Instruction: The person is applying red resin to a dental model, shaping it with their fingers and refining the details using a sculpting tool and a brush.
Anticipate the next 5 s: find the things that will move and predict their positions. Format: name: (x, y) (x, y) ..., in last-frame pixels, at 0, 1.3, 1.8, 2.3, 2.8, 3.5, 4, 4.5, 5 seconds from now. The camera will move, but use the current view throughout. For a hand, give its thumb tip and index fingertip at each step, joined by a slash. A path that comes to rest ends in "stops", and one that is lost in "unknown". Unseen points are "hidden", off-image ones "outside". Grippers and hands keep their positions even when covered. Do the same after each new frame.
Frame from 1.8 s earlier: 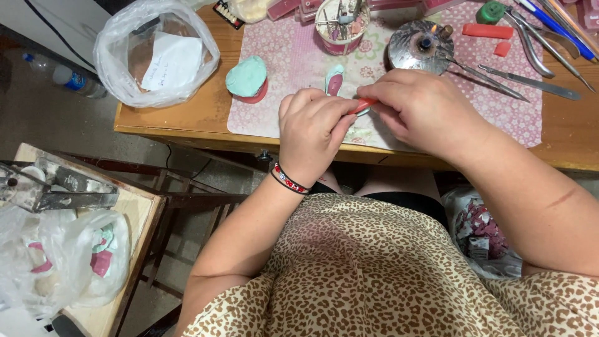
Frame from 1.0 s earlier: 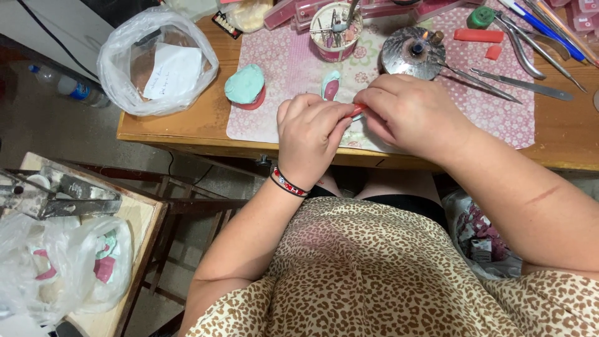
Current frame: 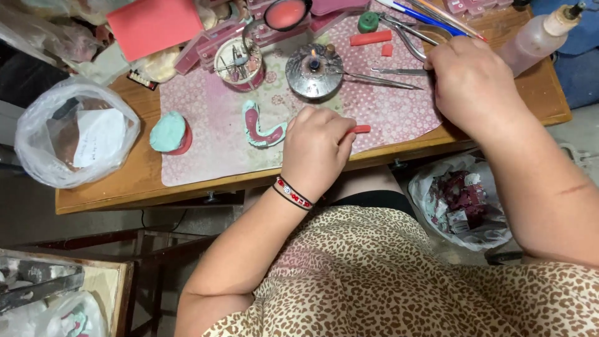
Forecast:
red wax strip: (358, 129) (358, 114) (357, 115) (350, 121) (331, 147) (320, 157) (319, 153) (315, 156) (285, 159)
flat steel scalpel: (412, 72) (369, 125) (367, 126) (390, 116) (385, 109) stops
left hand: (352, 133)/(352, 130) (355, 122)/(347, 125) (355, 123)/(347, 125) (354, 122)/(351, 123) (341, 149)/(337, 132) (327, 151)/(315, 154) (325, 157)/(317, 144) (323, 161)/(317, 152) (287, 164)/(286, 152)
right hand: (449, 76)/(436, 63) (395, 147)/(380, 133) (395, 154)/(379, 137) (397, 124)/(408, 110) (338, 150)/(339, 152) (326, 159)/(334, 164) (329, 151)/(329, 154) (326, 155)/(324, 149) (299, 158)/(291, 154)

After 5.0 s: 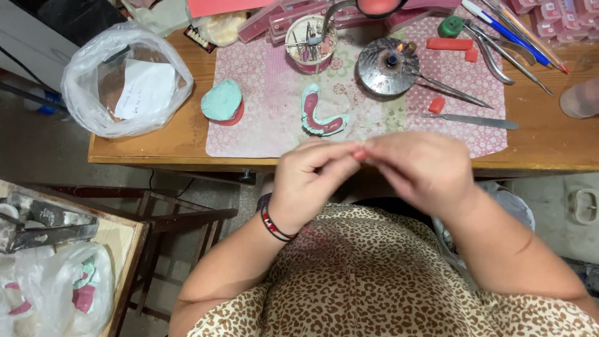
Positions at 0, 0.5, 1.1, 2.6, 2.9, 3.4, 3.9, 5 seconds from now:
horseshoe-shaped mint dental model: (316, 123) (316, 123) (318, 123) (321, 126) (317, 126) (329, 124) (319, 114) (319, 114)
red wax strip: (359, 154) (402, 54) (333, 127) (332, 126) (332, 124) (330, 103) stops
small red wax piece: (436, 105) (436, 105) (436, 105) (436, 105) (436, 105) (394, 117) (331, 143) hidden
left hand: (359, 159)/(362, 146) (285, 122)/(291, 100) (324, 141)/(317, 113) (332, 133)/(325, 123) (307, 141)/(317, 82) (335, 148)/(312, 99) (336, 146)/(335, 132) (363, 135)/(360, 121)
right hand: (370, 155)/(364, 149) (402, 59)/(414, 39) (338, 129)/(335, 117) (338, 129)/(335, 113) (422, 112)/(449, 109) (392, 121)/(399, 111) (340, 148)/(347, 125) (363, 124)/(358, 136)

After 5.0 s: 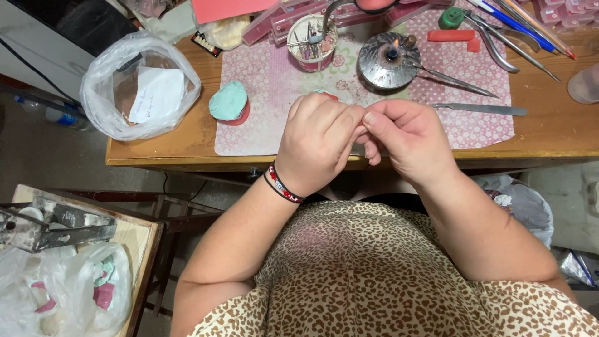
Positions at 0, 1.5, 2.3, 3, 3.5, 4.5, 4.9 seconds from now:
horseshoe-shaped mint dental model: (327, 95) (327, 95) (327, 95) (310, 116) stops
small red wax piece: hidden (365, 117) (334, 117) (320, 129) stops
left hand: (365, 124)/(362, 111) (360, 127)/(360, 120) (305, 143)/(295, 130) (318, 133)/(316, 128) (314, 138)/(309, 135) (319, 135)/(314, 136) (321, 137)/(314, 135)
right hand: (366, 115)/(362, 128) (366, 116)/(369, 104) (337, 120)/(338, 110) (319, 131)/(324, 120) (326, 128)/(332, 125) (328, 129)/(330, 125) (333, 127)/(333, 125)

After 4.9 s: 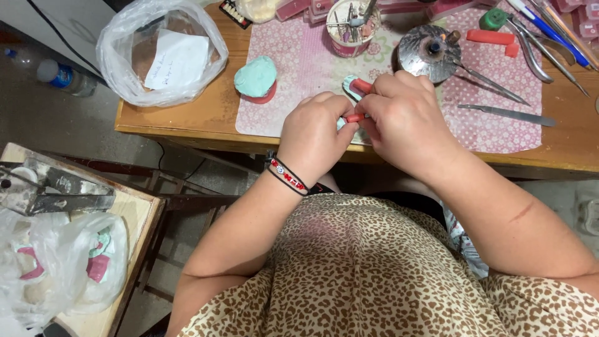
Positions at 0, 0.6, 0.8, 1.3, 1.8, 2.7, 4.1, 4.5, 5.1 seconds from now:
horseshoe-shaped mint dental model: (354, 99) (363, 119) (367, 102) (366, 97) (381, 79) (380, 74) (364, 75) (356, 67) (350, 69)
red wax strip: (361, 86) (381, 90) (387, 77) (383, 80) (389, 71) (393, 67) (386, 60) (376, 41) (371, 44)
small red wax piece: (354, 118) (344, 114) (345, 92) (341, 83) (353, 62) (355, 54) (337, 62) (355, 67) (350, 72)
plastic torch bottle with nozzle: outside outside outside outside outside (450, 107) (455, 99) (389, 121) (392, 118)
left hand: (351, 124)/(346, 121) (337, 128)/(327, 70) (335, 105)/(310, 53) (371, 115)/(347, 61) (377, 101)/(356, 40) (371, 90)/(354, 43) (368, 96)/(335, 50) (375, 91)/(318, 56) (374, 93)/(316, 61)
right hand: (365, 115)/(366, 114) (380, 134)/(381, 74) (381, 119)/(389, 64) (371, 113)/(397, 66) outside (412, 139)/(447, 90) (422, 134)/(462, 85) (368, 154)/(400, 92) (372, 141)/(401, 96)

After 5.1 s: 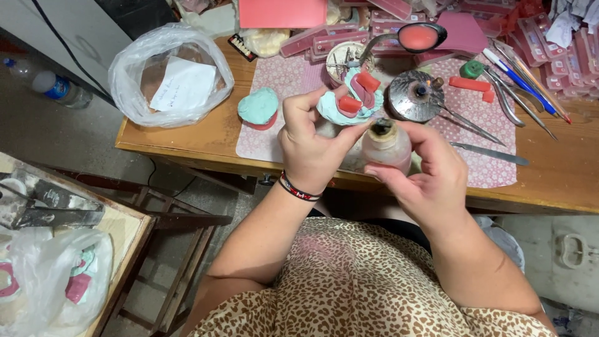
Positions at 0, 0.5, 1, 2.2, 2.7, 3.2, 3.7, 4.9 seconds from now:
horseshoe-shaped mint dental model: (350, 103) (326, 107) (208, 90) (165, 109) (170, 108) (120, 132) (61, 151) (262, 107)
round mint dental model with red rim: (258, 108) (258, 108) (258, 108) (517, 127) (504, 115) (479, 121) stops
red wax strip: (368, 81) (347, 97) (235, 70) (195, 90) (200, 86) (157, 107) (106, 119) hidden
small red wax piece: (349, 105) (315, 99) (192, 84) (148, 103) (154, 101) (111, 126) (54, 141) hidden
plastic torch bottle with nozzle: (387, 148) outside hidden outside stops
left hand: (370, 124)/(319, 93) (341, 126)/(299, 92) (231, 105)/(178, 69) (186, 125)/(134, 86) (194, 120)/(140, 86) (157, 143)/(93, 110) (106, 158)/(28, 124) (260, 130)/(265, 86)
right hand: (367, 168)/(394, 129) (575, 147)/outside (532, 170)/(527, 171) (556, 109)/(552, 111) (538, 90)/(546, 95) (282, 151)/(323, 99) (194, 214)/(185, 142) (288, 92)/(274, 83)

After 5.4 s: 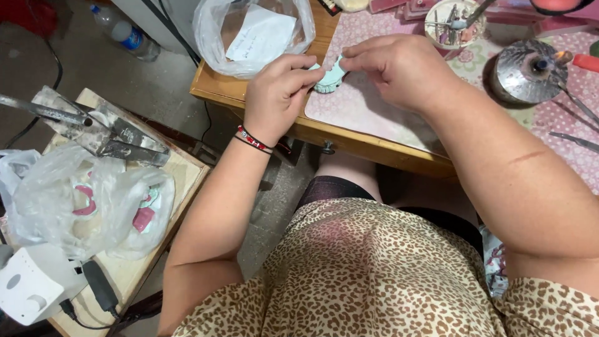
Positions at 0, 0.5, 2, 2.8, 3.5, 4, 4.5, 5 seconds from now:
round mint dental model with red rim: hidden hidden hidden outside outside (512, 117) (455, 75) (431, 97)
pointed metal sculpting tool: (582, 107) (582, 107) (582, 107) (582, 107) (582, 107) (582, 107) (582, 117) (594, 142)
left hand: (305, 81)/(322, 73) (308, 82)/(321, 79) (301, 79)/(319, 81) (347, 125)/(370, 116) (489, 172)/(516, 169) (513, 170)/(524, 90) (449, 104)/(446, 57) (397, 108)/(430, 95)
right hand: (367, 72)/(340, 65) (374, 79)/(341, 70) (373, 72)/(344, 69) outside outside (542, 163)/(538, 116) outside (588, 151)/outside

